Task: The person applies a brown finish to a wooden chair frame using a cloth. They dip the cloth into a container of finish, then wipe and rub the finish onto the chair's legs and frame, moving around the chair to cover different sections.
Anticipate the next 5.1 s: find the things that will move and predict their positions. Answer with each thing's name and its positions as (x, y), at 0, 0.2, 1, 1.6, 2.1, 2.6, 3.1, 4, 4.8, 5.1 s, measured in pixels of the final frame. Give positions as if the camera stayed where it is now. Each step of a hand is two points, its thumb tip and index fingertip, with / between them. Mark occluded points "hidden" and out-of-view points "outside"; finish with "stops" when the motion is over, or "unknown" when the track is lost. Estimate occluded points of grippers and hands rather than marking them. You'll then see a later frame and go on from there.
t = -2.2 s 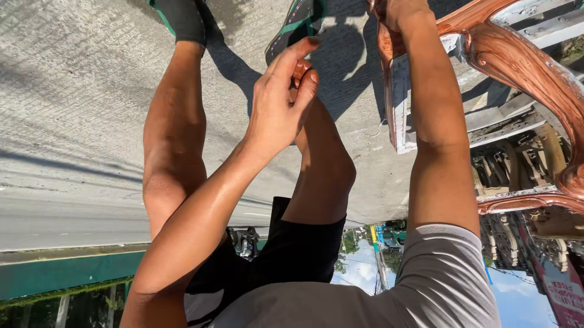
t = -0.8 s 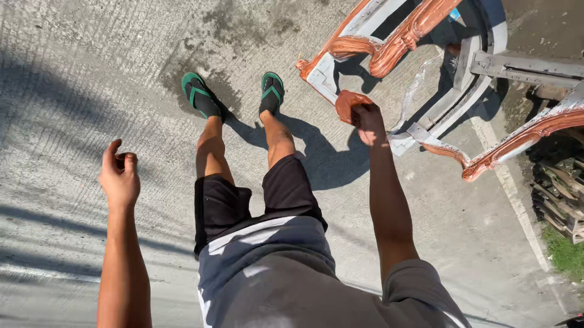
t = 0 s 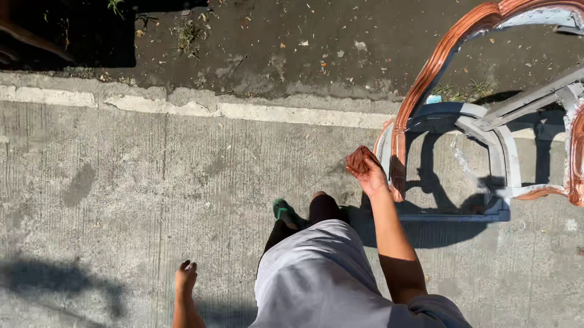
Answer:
brown and grey wooden chair frame: (488, 114) (488, 114) (488, 114) (488, 114) (488, 114) (488, 114) (488, 114) (426, 119) (427, 114) (438, 110)
brown-stained cloth: (360, 160) (367, 152) (365, 257) outside outside outside hidden hidden hidden hidden
left hand: (200, 252)/(193, 250) (174, 142)/(166, 136) (302, 65)/(304, 56) (365, 185)/(361, 178) (392, 180)/(387, 181) (410, 135)/(404, 141) (396, 124)/(390, 135) (392, 116)/(397, 121) (381, 120)/(384, 123) (388, 116)/(394, 121)
right hand: (365, 154)/(358, 147) (373, 143)/(368, 135) (381, 257)/(385, 259) outside outside outside (582, 124)/(577, 126) (580, 118)/(572, 119) (575, 117)/(567, 117) outside

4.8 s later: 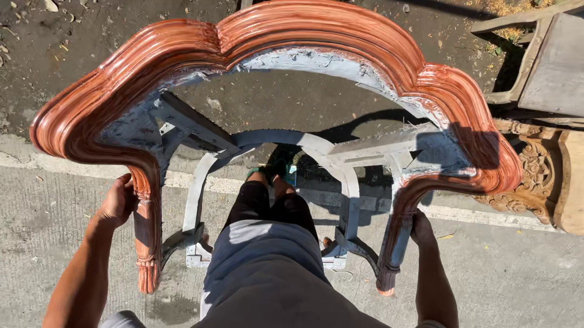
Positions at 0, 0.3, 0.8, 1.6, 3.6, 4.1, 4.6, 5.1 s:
brown and grey wooden chair frame: (278, 138) (291, 135) (287, 130) (295, 129) (357, 209) (359, 226) (348, 222) (348, 222)
left hand: (131, 175)/(149, 174) (146, 168)/(169, 170) (140, 158)/(161, 161) (149, 176)/(165, 180) (308, 289)/(314, 272) outside/(399, 320) outside outside
right hand: (412, 201)/(402, 199) (434, 202)/(424, 198) (425, 192)/(421, 179) (436, 209)/(430, 210) outside outside outside outside

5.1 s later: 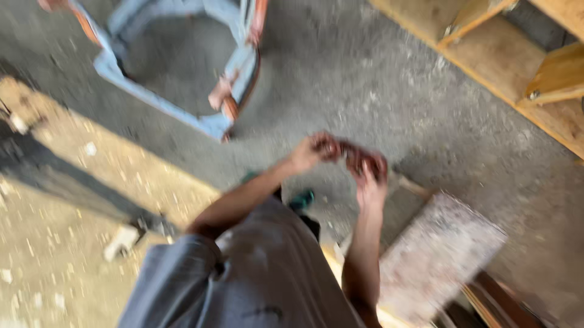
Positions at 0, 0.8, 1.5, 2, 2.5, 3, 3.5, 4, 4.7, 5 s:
brown and grey wooden chair frame: (187, 18) (187, 18) (250, 2) outside outside (174, 2) (171, 4) (144, 29) (153, 38) (152, 22)
brown-stained cloth: (354, 155) (347, 89) (345, 57) (328, 39) (284, 19) (228, 5) (228, 21) (227, 39) outside outside
left hand: (331, 145)/(332, 145) (293, 103)/(294, 96) (256, 80)/(253, 81) (229, 50)/(223, 58) outside outside (174, 7)/(173, 10) (179, 21)/(177, 23) (183, 29)/(178, 29) (186, 26)/(180, 26)
right hand: (366, 160)/(366, 153) (353, 78)/(345, 75) (347, 48)/(341, 49) (325, 32)/(322, 33) (285, 9)/(282, 9) (229, 3)/(228, 0) (228, 19)/(230, 14) (235, 36)/(232, 36) outside outside

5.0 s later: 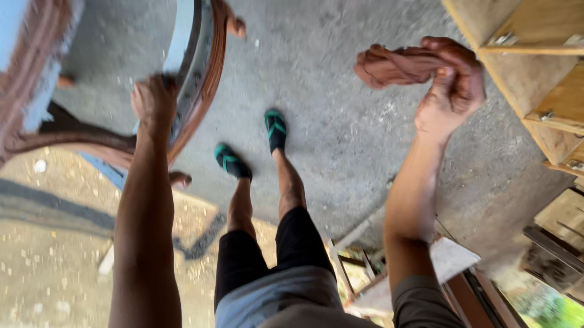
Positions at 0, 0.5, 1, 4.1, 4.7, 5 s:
brown and grey wooden chair frame: (119, 91) (82, 80) (65, 70) (35, 61) (27, 66) (27, 73)
brown-stained cloth: (401, 66) (329, 35) (331, 59) hidden (197, 57) (137, 155)
left hand: (172, 80)/(162, 79) (155, 75)/(146, 76) (142, 62)/(132, 61) (118, 50)/(121, 54) (124, 53)/(120, 55) (112, 44)/(117, 48)
right hand: (436, 61)/(446, 37) (346, 31)/(349, 15) (343, 53)/(335, 31) unknown

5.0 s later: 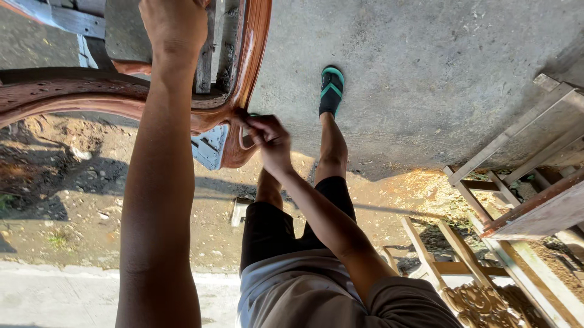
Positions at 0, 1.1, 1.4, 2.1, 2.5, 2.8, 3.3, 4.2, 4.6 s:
brown and grey wooden chair frame: (128, 64) hidden hidden hidden (149, 91) (189, 114) (208, 119) (212, 119) (209, 132)
brown-stained cloth: (248, 123) (229, 170) (230, 117) (259, 148) (255, 148) (256, 113) (241, 161) (267, 145) (267, 148)
right hand: (254, 122)/(255, 116) (233, 160)/(225, 158) (235, 131)/(227, 126) (260, 158)/(257, 151) (257, 159)/(253, 152) (255, 107)/(251, 107) (245, 164)/(241, 161) (254, 153)/(251, 147) unknown

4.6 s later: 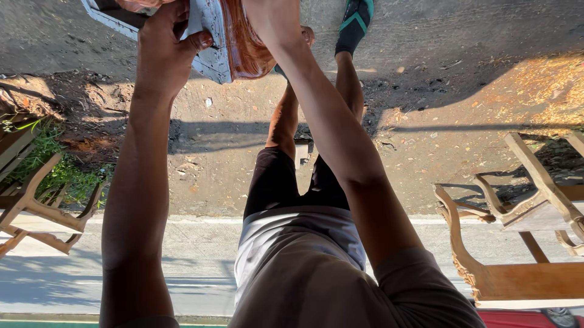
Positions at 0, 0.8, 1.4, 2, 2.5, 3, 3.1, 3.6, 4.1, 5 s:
brown and grey wooden chair frame: (196, 18) (204, 20) outside outside outside outside outside outside outside outside
brown-stained cloth: (295, 38) (298, 50) (256, 27) (297, 8) (322, 28) (307, 51) (326, 55) (254, 84) (297, 49) hidden
left hand: (216, 35)/(204, 4) (221, 42)/(209, 12) (197, 28)/(183, 6) (211, 23)/(202, 3) (229, 22)/outside (239, 27)/(223, 1) (243, 27)/(227, 1) (244, 20)/outside (242, 23)/(237, 4) (242, 23)/(237, 6)

